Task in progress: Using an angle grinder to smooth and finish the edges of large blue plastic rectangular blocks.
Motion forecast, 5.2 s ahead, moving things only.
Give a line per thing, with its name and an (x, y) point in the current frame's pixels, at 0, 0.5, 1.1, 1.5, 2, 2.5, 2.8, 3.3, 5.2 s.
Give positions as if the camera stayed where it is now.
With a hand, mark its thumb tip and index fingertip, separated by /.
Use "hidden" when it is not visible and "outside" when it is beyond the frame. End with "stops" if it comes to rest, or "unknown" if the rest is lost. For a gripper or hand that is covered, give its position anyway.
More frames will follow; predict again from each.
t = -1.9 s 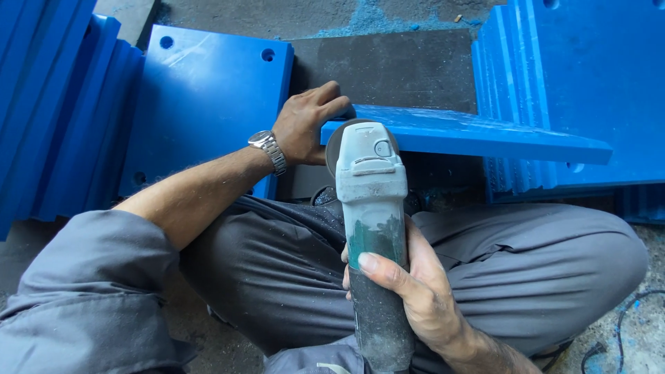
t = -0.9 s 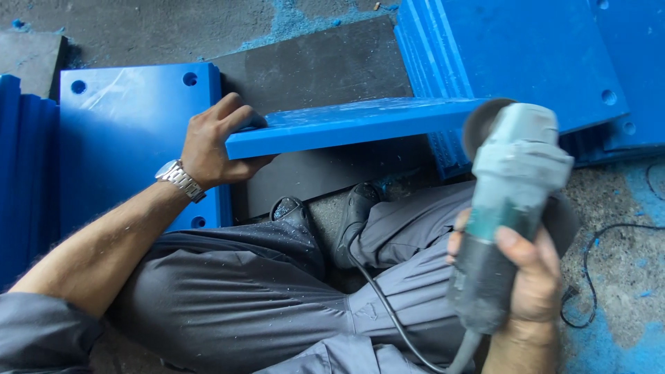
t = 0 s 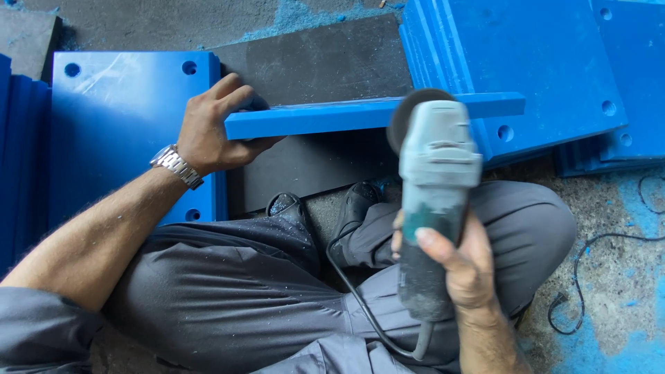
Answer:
teal and gray angle grinder: (433, 201) (366, 202) (351, 203) (511, 191) (447, 226) (358, 236) (350, 244) (443, 235) (663, 88)
blue plastic block: (374, 113) (395, 112) (388, 111) (386, 108) (376, 127) (384, 132) (380, 136) (378, 136) (373, 119)
left hand: (277, 138)/(255, 105) (280, 142)/(261, 101) (279, 141)/(259, 95) (278, 136)/(262, 96) (294, 169)/(285, 122) (282, 179)/(280, 144) (286, 185)/(281, 146) (287, 187)/(282, 148) (290, 135)/(298, 90)
right hand: (424, 235)/(415, 198) (359, 246)/(358, 198) (345, 246)/(348, 196) (507, 224)/(486, 194) (450, 260)/(419, 225) (371, 249)/(344, 233) (359, 251)/(335, 246) (459, 231)/(414, 238) (652, 70)/outside

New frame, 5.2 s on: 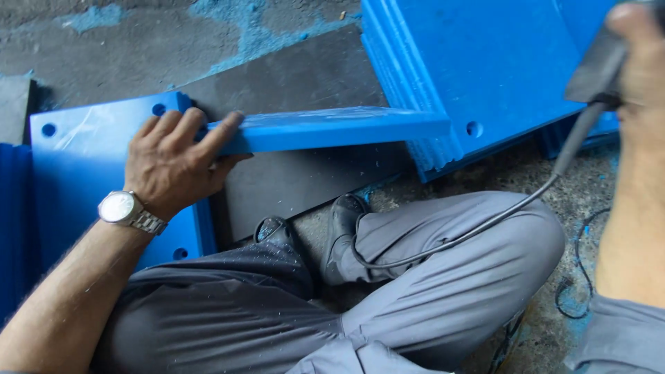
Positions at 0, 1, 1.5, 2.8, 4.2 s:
teal and gray angle grinder: (613, 47) (487, 69) (486, 61) (469, 49) (469, 49)
blue plastic block: (322, 129) (311, 76) (310, 76) (218, 82) (303, 96)
left hand: (242, 159)/(238, 114) (317, 98)/(296, 59) (318, 96)/(291, 70) (176, 26)/(146, 7) (305, 110)/(287, 82)
right hand: (597, 32)/(623, 17) (472, 109)/(499, 64) (458, 103)/(479, 68) (334, 107)/(336, 90) (405, 85)/(405, 48)

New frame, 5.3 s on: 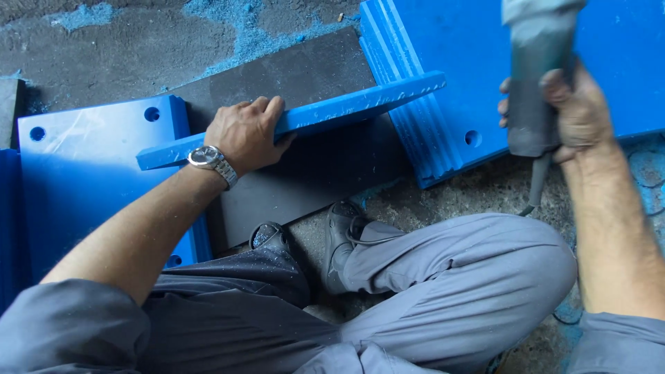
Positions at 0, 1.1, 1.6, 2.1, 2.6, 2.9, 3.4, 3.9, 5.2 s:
teal and gray angle grinder: (540, 52) (484, 172) (475, 176) (454, 178) (413, 188) (445, 179) (442, 177) (444, 179) (401, 184)
blue plastic block: (296, 121) (302, 139) (302, 139) (299, 139) (291, 141) (293, 139) (292, 138) (294, 139) (299, 140)
left hand: (289, 140)/(272, 114) (282, 166)/(273, 140) (282, 166)/(275, 136) (284, 166)/(277, 137) (282, 162)/(272, 133) (283, 159)/(272, 131) (282, 156)/(276, 130) (281, 155)/(275, 129) (280, 162)/(277, 133)
right hand: (542, 78)/(527, 53) (461, 190)/(466, 167) (459, 194)/(464, 167) (440, 199)/(443, 175) (404, 213)/(410, 187) (427, 197)/(429, 176) (424, 194)/(427, 175) (427, 191)/(428, 173) (390, 208)/(400, 180)

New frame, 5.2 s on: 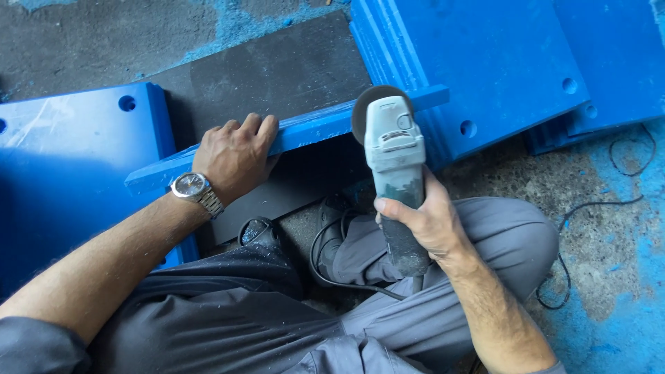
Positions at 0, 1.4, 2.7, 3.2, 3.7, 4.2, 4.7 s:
teal and gray angle grinder: (397, 177) (388, 164) (382, 166) (330, 178) (299, 183) (269, 195) (262, 197)
blue plastic block: (291, 133) (303, 122) (302, 118) (285, 121) (312, 107) (299, 115) (293, 119)
left hand: (271, 156)/(268, 126) (243, 161)/(218, 138) (244, 156)/(214, 132) (232, 158)/(203, 132) (199, 163)/(169, 147) (190, 168)/(172, 145) (186, 170)/(166, 148)
right hand: (386, 201)/(394, 172) (364, 184)/(375, 159) (361, 189)/(368, 171) (317, 206)/(328, 178) (288, 212)/(300, 178) (256, 225)/(271, 189) (244, 230)/(258, 194)

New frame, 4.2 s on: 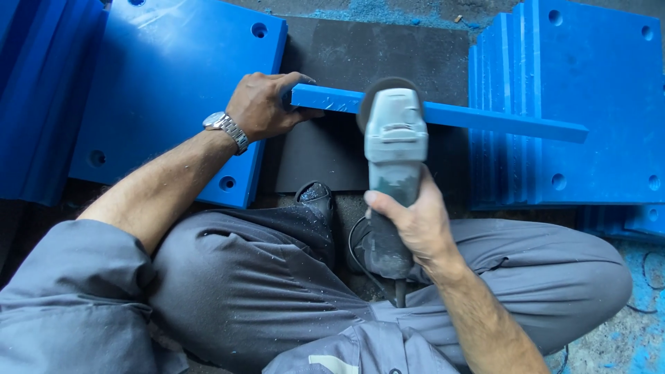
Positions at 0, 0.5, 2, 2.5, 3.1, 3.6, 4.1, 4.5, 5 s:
teal and gray angle grinder: (394, 173) (389, 173) (377, 189) (330, 194) (405, 197) (567, 217) (545, 218) outside outside
blue plastic block: (436, 114) (434, 116) (431, 122) (435, 124) (445, 124) (429, 125) (411, 124) (425, 109) (439, 103)
left hand: (311, 114)/(308, 86) (309, 114)/(304, 86) (309, 120)/(309, 91) (309, 124)/(311, 95) (311, 120)/(313, 92) (310, 119)/(312, 90) (296, 119)/(301, 89) (313, 99)/(311, 66) (396, 108)/(392, 75)
right hand: (374, 195)/(391, 168) (362, 194)/(379, 167) (350, 207)/(362, 185) (322, 198)/(321, 190) (405, 200)/(394, 189) (568, 213)/(532, 204) (555, 220)/(520, 207) outside (660, 191)/outside

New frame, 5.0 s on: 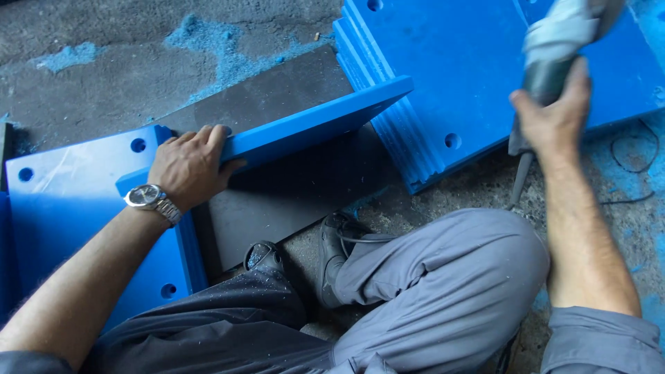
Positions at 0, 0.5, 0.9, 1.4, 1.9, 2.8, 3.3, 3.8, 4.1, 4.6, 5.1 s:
teal and gray angle grinder: (553, 57) (464, 102) (464, 103) (465, 103) (456, 97) stops
blue plastic block: (275, 138) (282, 130) (283, 130) (283, 129) (279, 125) (257, 118) (190, 134) (189, 130) (189, 137) (183, 117) (218, 126)
left hand: (238, 165)/(217, 142) (277, 150)/(253, 127) (276, 147)/(252, 126) (277, 146)/(251, 126) (275, 142)/(251, 122) (249, 126)/(214, 102) (187, 138)/(133, 95) (167, 136)/(109, 88) (180, 135)/(124, 89) (139, 109)/(81, 60) (133, 144)/(95, 117)
right hand: (516, 101)/(576, 61) (455, 138)/(484, 93) (452, 136)/(474, 96) (455, 139)/(475, 100) (416, 70)/(419, 74) (356, 82)/(364, 66) (292, 127)/(284, 110) (305, 125)/(305, 127) (288, 161)/(287, 138) (298, 130)/(293, 105) (303, 122)/(289, 96)

